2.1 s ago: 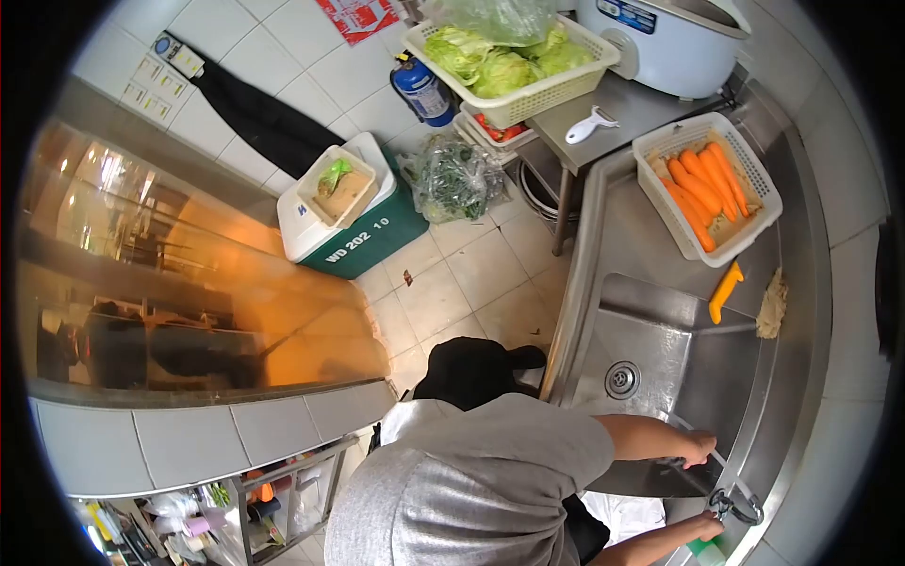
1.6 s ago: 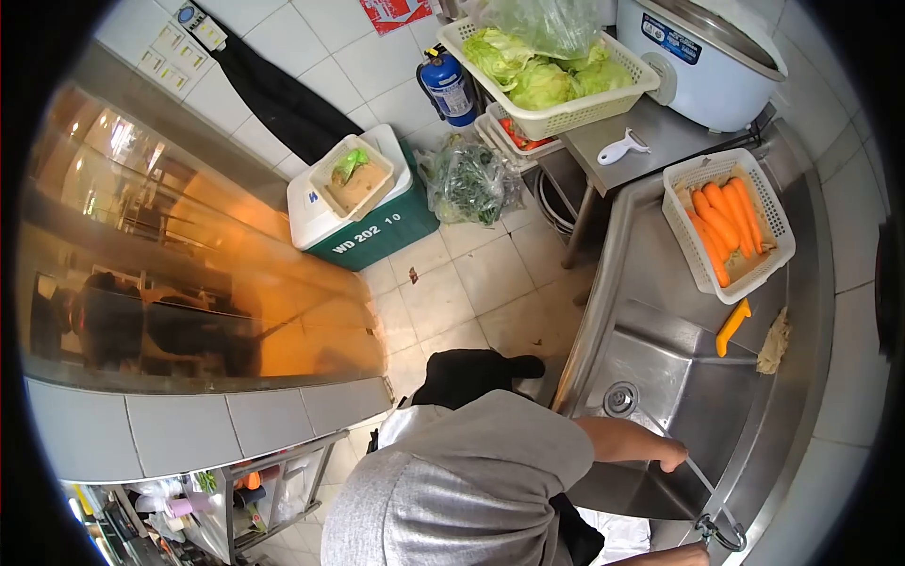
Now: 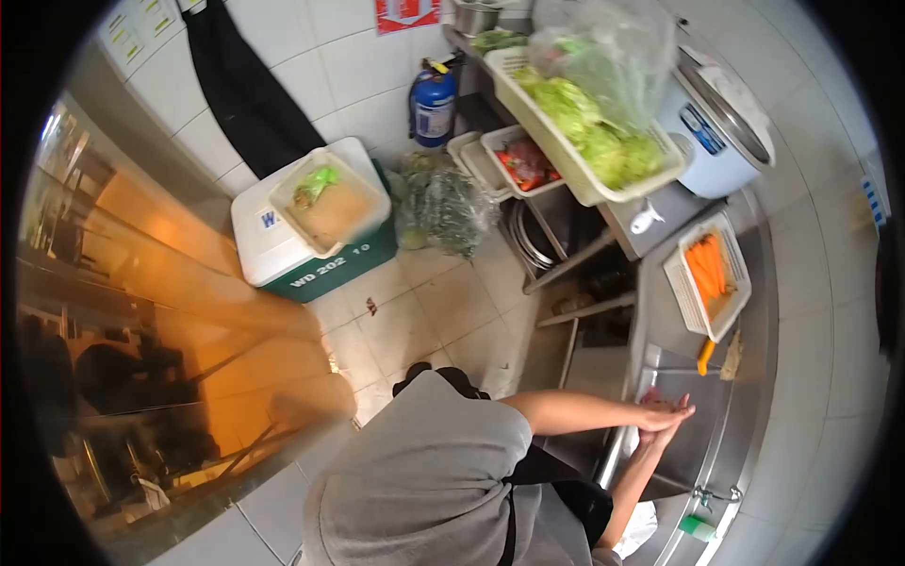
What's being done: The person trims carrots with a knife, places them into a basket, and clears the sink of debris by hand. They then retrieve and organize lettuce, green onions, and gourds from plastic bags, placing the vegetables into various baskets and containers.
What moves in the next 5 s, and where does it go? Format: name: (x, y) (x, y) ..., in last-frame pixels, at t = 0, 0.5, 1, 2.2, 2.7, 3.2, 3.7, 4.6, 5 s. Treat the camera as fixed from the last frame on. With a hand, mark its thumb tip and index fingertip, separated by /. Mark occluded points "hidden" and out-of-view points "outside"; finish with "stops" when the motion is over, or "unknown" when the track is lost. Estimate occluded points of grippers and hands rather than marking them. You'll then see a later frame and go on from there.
white basket lined with brown paper: (330, 201) (330, 201) (330, 201) (326, 201) (359, 221) (464, 283) (498, 326) (534, 320) (604, 325)
small green plastic bag: (315, 185) (315, 185) (315, 185) (315, 185) (315, 185) (495, 285) (516, 331) (614, 440) (651, 497)
left hand: (691, 407)/(681, 402) (694, 395)/(714, 385) (525, 296)/(533, 263) (317, 237)/(314, 233) (324, 257)/(329, 250) (408, 261)/(413, 263) (447, 288)/(456, 290) (476, 279)/(491, 279) (553, 281)/(569, 279)
right hand: (689, 401)/(675, 385) (775, 352)/(760, 358) (544, 273)/(539, 270) (501, 429)/(515, 429) (459, 291)/(470, 282) (513, 289)/(525, 253) (541, 330)/(552, 325) (651, 459)/(644, 460) (669, 526)/(666, 526)

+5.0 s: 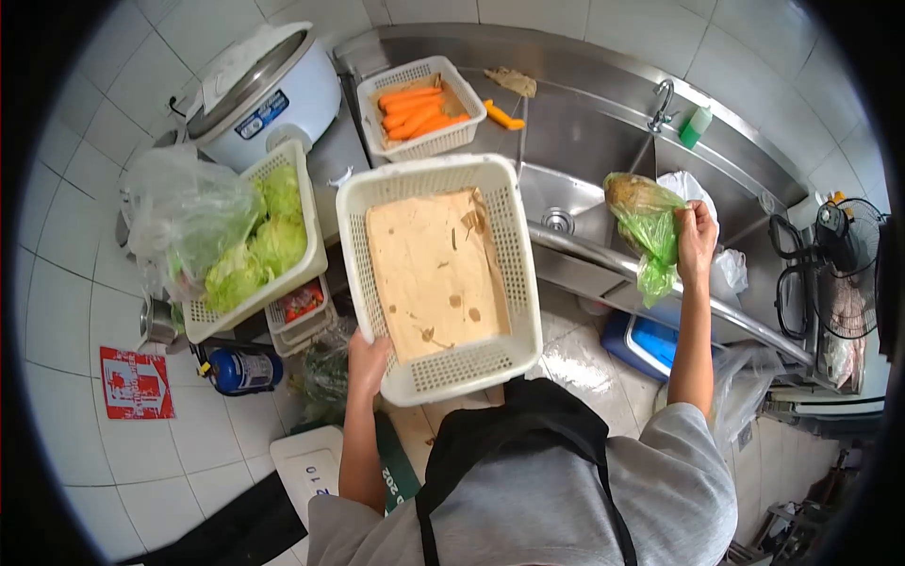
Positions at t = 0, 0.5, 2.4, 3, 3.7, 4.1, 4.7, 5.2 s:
white basket lined with brown paper: (438, 277) (426, 274) (614, 153) (640, 118) (446, 292) (433, 297) (376, 423) (308, 485)
small green plastic bag: (645, 224) (546, 152) (457, 164) (457, 164) (445, 167) (475, 151) (430, 277) (320, 432)
left hand: (386, 336)/(387, 314) (392, 354)/(389, 336) (544, 148)/(589, 134) (557, 145)/(579, 108) (409, 368)/(405, 367) (397, 364)/(390, 355) (384, 470)/(377, 466) (324, 502)/(334, 511)
right hand: (684, 203)/(683, 208) (564, 114)/(564, 118) (645, 179)/(639, 166) (600, 117)/(623, 102) (450, 147)/(477, 151) (488, 132)/(497, 139) (452, 241)/(451, 240) (330, 419)/(331, 414)

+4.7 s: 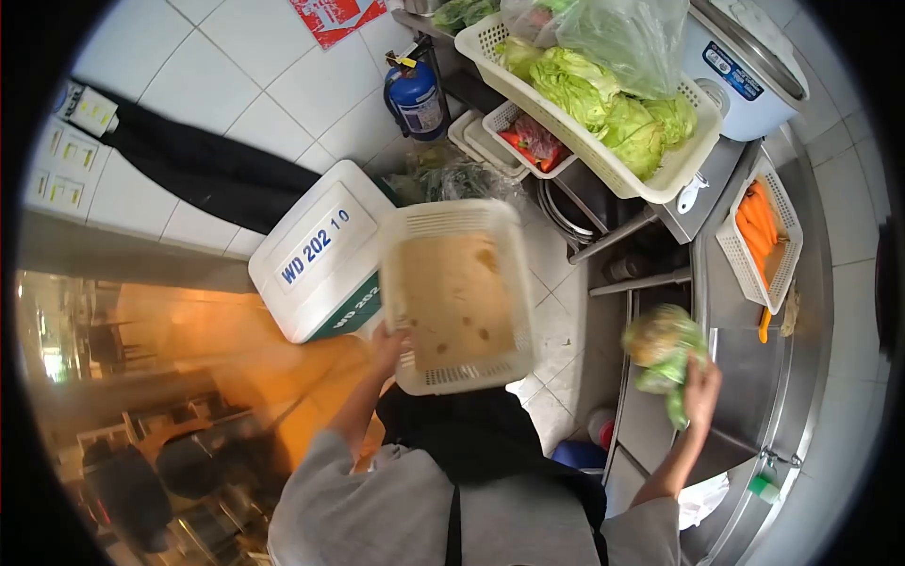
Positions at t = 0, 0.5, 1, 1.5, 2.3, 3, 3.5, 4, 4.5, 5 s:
white basket lined with brown paper: (455, 297) (330, 226) (329, 210) stops
small green plastic bag: (666, 354) (422, 244) (396, 256) (481, 358) (655, 445) (772, 363) (743, 333) (740, 368) (752, 346) (752, 341)
left hand: (406, 328)/(405, 315) (319, 252)/(313, 263) (407, 266)/(430, 240) (471, 357)/(485, 351) (663, 403)/(650, 400) (787, 346)/(777, 346) (739, 338)/(730, 335) (739, 369)/(726, 353) (735, 344)/(738, 338) (737, 332)/(738, 326)
right hand: (692, 354)/(688, 346) (440, 247)/(444, 244) (415, 263)/(422, 256) (494, 367)/(510, 352) (664, 436)/(671, 431) (769, 374)/(759, 360) (741, 352)/(739, 343) (744, 376)/(736, 378) (738, 346)/(739, 349) (738, 330)/(742, 332)

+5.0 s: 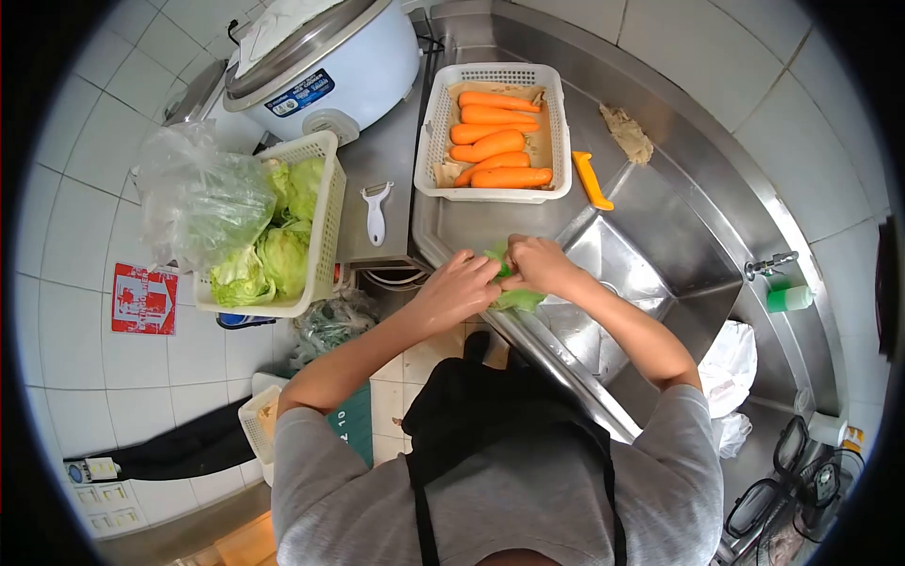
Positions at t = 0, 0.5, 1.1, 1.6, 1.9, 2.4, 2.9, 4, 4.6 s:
small green plastic bag: (512, 283) (515, 284) (492, 298) (340, 388) (284, 424) (276, 425) (263, 424) (326, 378) (333, 382)
brown potato: hidden hidden hidden hidden hidden (289, 431) hidden (278, 400) (278, 400)
left hand: (485, 295)/(478, 292) (461, 303)/(454, 301) (442, 302)/(432, 318) (317, 401)/(320, 402) (278, 433)/(278, 420) (272, 435)/(275, 431) (266, 437)/(273, 435) (294, 395)/(291, 377) (325, 381)/(325, 364)
right hand: (505, 278)/(521, 268) (551, 235)/(561, 240) (511, 292)/(501, 273) (345, 401)/(344, 384) (284, 440)/(286, 422) (267, 427)/(275, 426) (252, 430)/(257, 429) (333, 383)/(328, 372) (334, 380)/(334, 375)

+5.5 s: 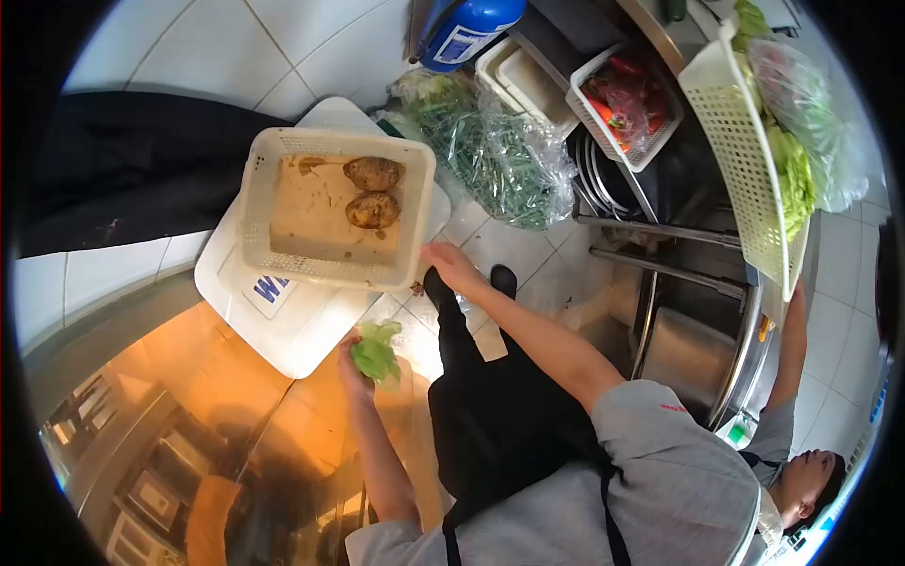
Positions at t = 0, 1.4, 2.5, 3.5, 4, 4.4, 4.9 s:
small green plastic bag: (376, 352) (508, 229) (576, 261) (638, 336) (529, 316) (501, 273) (492, 229)
clear bag of green onions: (506, 163) (499, 177) (528, 185) (583, 295) (580, 243) (587, 242) (587, 242)
translucent white plastic bag: (417, 141) (417, 141) (417, 141) (417, 141) (417, 141) (417, 141) (448, 144)
left hand: (350, 337)/(356, 333) (504, 206)/(499, 205) (580, 242)/(574, 239) (658, 317)/(665, 294) (535, 280)/(530, 271) (492, 246)/(484, 242) (470, 200)/(457, 205)
right hand: (424, 249)/(431, 251) (486, 143)/(491, 116) (600, 181)/(596, 186) (667, 288)/(665, 284) (659, 236)/(654, 233) (544, 207)/(541, 185) (492, 157)/(489, 161)

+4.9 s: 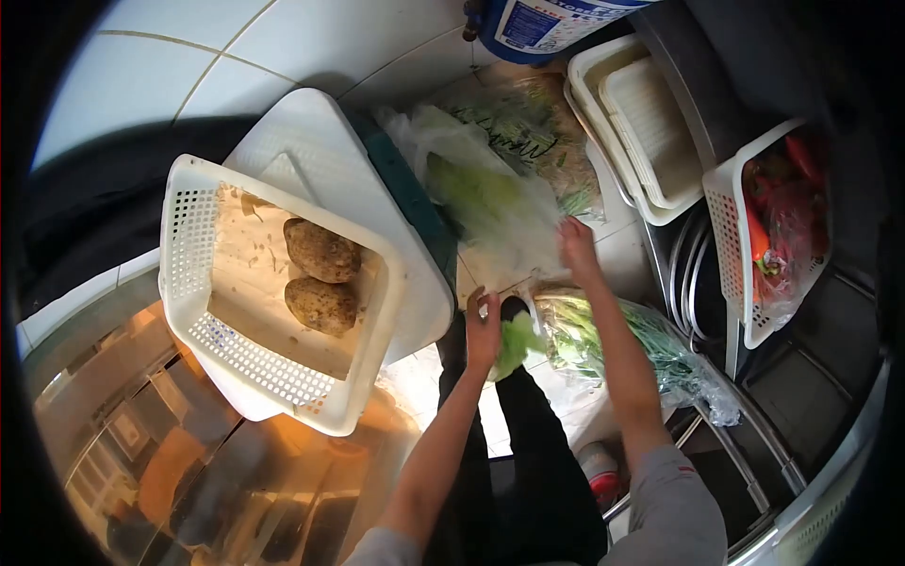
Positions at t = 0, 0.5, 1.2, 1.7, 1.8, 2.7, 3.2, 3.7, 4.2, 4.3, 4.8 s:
small green plastic bag: (515, 344) (471, 279) (516, 355) (493, 394) (488, 380) (422, 382) (321, 445) (280, 523) outside outside outside
translucent white plastic bag: (484, 198) (535, 256) (522, 264) (527, 294) (533, 302) (500, 379) (429, 441) (276, 500) outside outside (251, 564)
yellow bag of green vegetables: (478, 195) (525, 259) (509, 253) (522, 274) (537, 289) (563, 523) hidden hidden hidden hidden hidden
left hand: (496, 292)/(481, 285) (511, 225)/(489, 205) (536, 319)/(535, 303) (509, 357)/(501, 330) (506, 344)/(494, 314) (476, 348)/(468, 336) (348, 416)/(349, 403) (243, 491)/(238, 483) (174, 548)/(140, 529) (179, 538)/(150, 520) (191, 538)/(180, 526)
right hand: (557, 225)/(550, 230) (597, 316)/(597, 314) (521, 266)/(524, 251) (522, 298)/(530, 279) (528, 317)/(535, 297) (570, 523)/(587, 535) unknown

